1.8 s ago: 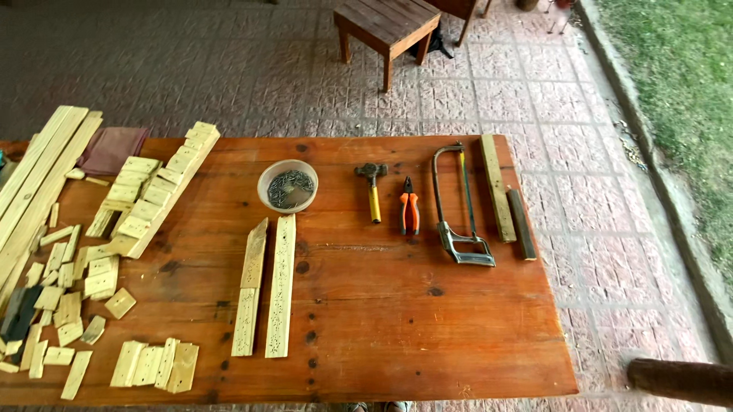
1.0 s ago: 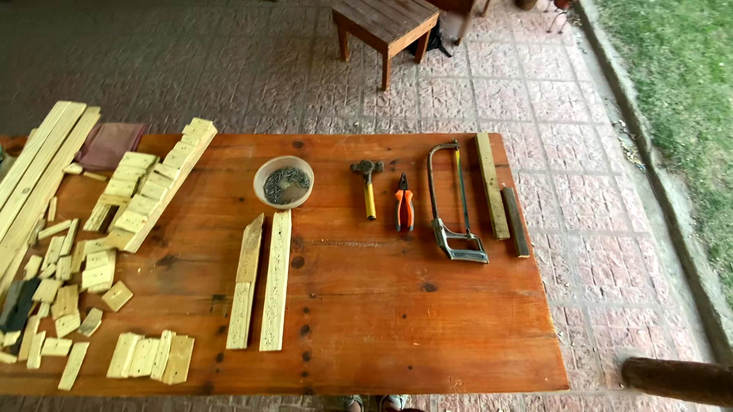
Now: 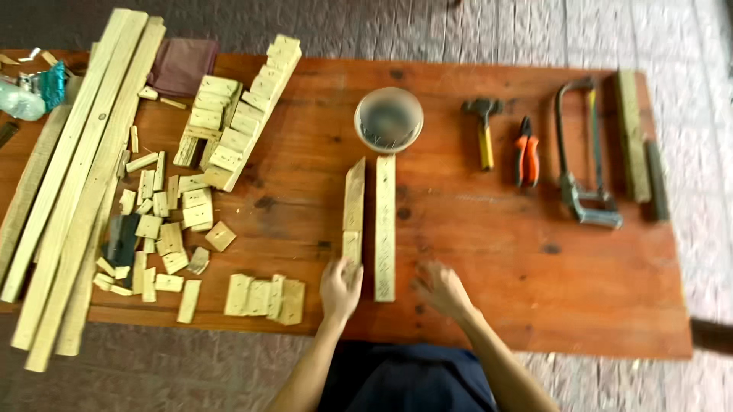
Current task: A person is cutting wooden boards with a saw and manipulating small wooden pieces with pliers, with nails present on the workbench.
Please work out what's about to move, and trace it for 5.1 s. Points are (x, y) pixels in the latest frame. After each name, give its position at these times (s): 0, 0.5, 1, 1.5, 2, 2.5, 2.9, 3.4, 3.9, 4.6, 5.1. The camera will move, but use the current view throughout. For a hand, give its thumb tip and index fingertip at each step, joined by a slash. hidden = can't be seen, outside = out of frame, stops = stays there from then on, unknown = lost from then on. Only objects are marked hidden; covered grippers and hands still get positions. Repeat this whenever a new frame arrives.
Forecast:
wooden board with pointed end: (353, 227) (352, 220) (352, 221) (351, 220) (352, 221) (365, 225) (405, 228) (426, 233) stops
pale wooden board with many nail holes: (385, 228) (383, 220) (384, 222) (384, 221) (383, 222) (393, 228) (441, 233) (467, 233) stops
left hand: (362, 264)/(349, 257) (366, 231)/(338, 219) (366, 225)/(340, 220) (364, 224)/(341, 219) (362, 228)/(341, 221) (375, 232)/(354, 225) (416, 236)/(395, 228) (440, 240)/(418, 235) stops
right hand: (413, 278)/(417, 264) (367, 241)/(395, 216) (368, 244)/(395, 217) (367, 243)/(394, 218) (368, 243)/(394, 219) (379, 250)/(404, 225) (429, 252)/(453, 231) (460, 253)/(481, 230) stops

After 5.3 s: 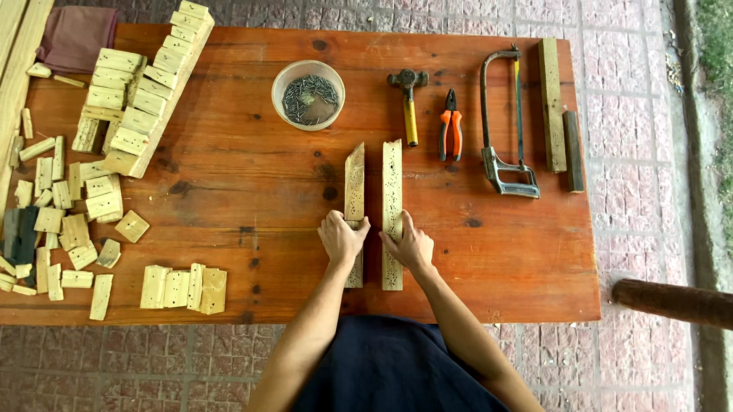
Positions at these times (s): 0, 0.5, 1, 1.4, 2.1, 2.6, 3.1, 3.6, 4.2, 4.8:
left hand: (367, 222)/(343, 218) (367, 223)/(343, 218) (367, 222)/(344, 218) (367, 222)/(343, 219) (361, 212)/(339, 213) (351, 248)/(341, 245) (403, 266)/(399, 265) (452, 295)/(447, 291) (494, 255)/(490, 252) (425, 255)/(422, 255)
right hand: (380, 235)/(403, 213) (380, 233)/(403, 212) (377, 233)/(401, 211) (378, 232)/(402, 211) (392, 235)/(408, 218) (418, 252)/(418, 243) (423, 276)/(422, 269) (463, 309)/(463, 302) (497, 264)/(492, 256) (431, 255)/(428, 251)

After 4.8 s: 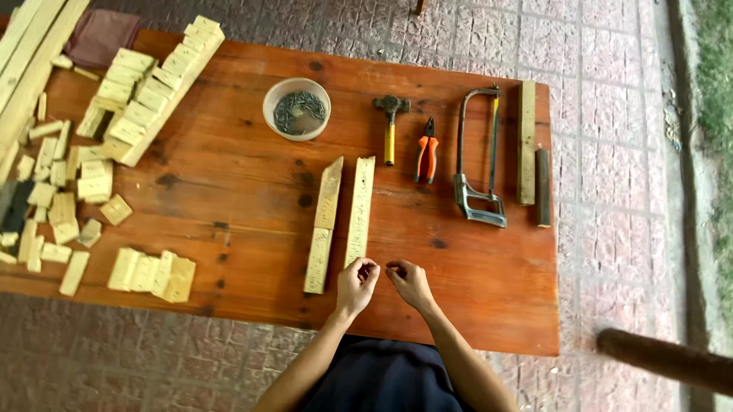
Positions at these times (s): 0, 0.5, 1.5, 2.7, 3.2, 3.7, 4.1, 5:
short dark wooden strip: (543, 188) (543, 188) (543, 188) (555, 242) (525, 334) (525, 329) (525, 327) (533, 325)
left hand: (380, 268)/(377, 268) (387, 268)/(386, 267) (536, 280)/(522, 271) (542, 283)/(527, 269) (550, 329)/(546, 321) (554, 326)/(542, 316) (554, 311)/(542, 307) (553, 302)/(540, 304)
right hand: (388, 269)/(387, 266) (413, 273)/(412, 268) (539, 255)/(536, 248) (572, 283)/(569, 267) (551, 350)/(555, 329) (564, 343)/(567, 332) (566, 343)/(565, 326) (520, 264)/(514, 257)

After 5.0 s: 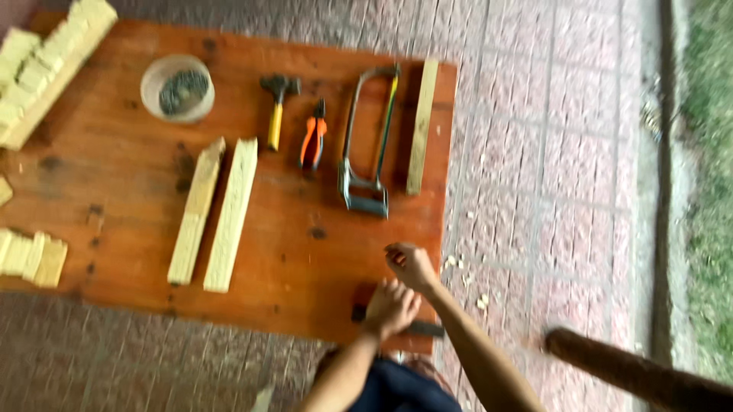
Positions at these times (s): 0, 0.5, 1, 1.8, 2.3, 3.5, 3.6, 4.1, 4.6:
short dark wooden strip: (397, 322) (393, 318) (398, 322) (410, 332) (416, 325) stops
metal hacksaw: (369, 143) (370, 145) (383, 133) (532, 326) (492, 332) (478, 341) (479, 344) stops
left hand: (418, 298)/(407, 300) (421, 297)/(409, 295) (424, 296)/(410, 295) (448, 339)/(436, 316) (450, 342)/(445, 319) (445, 336)/(443, 319) (445, 335)/(442, 318) (446, 335)/(442, 318) (447, 335)/(448, 318)
right hand: (389, 258)/(385, 250) (353, 214)/(359, 197) (373, 197)/(384, 197) (524, 389)/outside (487, 403)/outside outside outside outside outside

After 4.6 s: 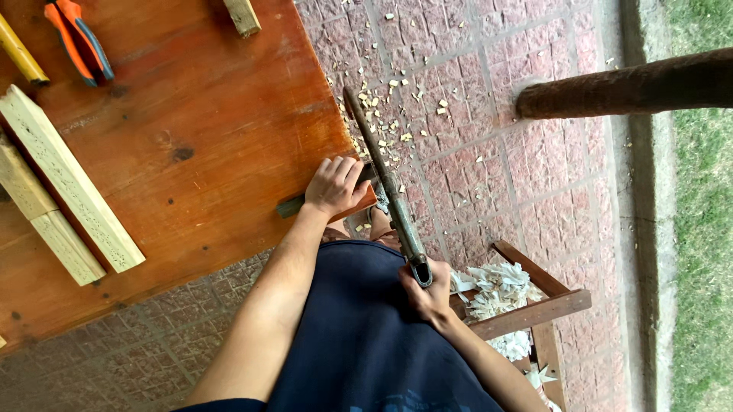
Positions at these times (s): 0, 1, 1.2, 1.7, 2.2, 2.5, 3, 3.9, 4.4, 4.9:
metal hacksaw: (386, 184) (395, 188) (389, 188) (393, 176) (389, 173) (389, 177) (391, 177) (376, 150) (372, 140) (389, 170)
right hand: (401, 273)/(409, 282) (412, 278)/(421, 296) (409, 281)/(412, 296) (405, 263)/(410, 280) (403, 262)/(407, 275) (404, 267)/(408, 276) (407, 265)/(411, 279) (392, 231)/(395, 243) (388, 220)/(389, 229) (404, 253)/(409, 266)

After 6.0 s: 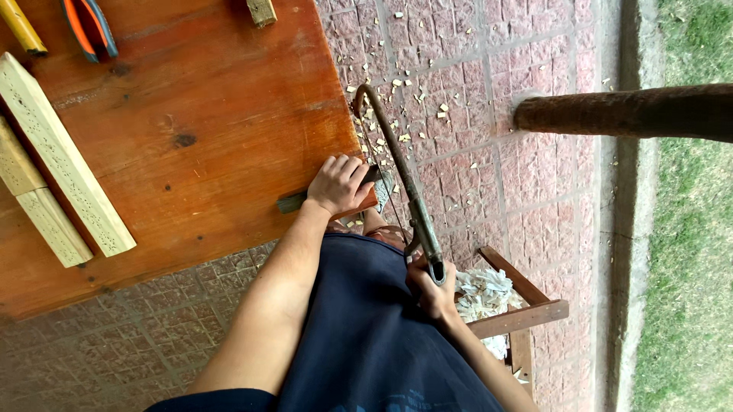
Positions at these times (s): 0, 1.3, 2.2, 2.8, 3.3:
metal hacksaw: (400, 182) (393, 174) (372, 119) (392, 161) (378, 122)
right hand: (406, 269)/(410, 284) (401, 253)/(403, 271) (380, 184)/(380, 197) (400, 230)/(402, 251) (384, 186)/(385, 197)

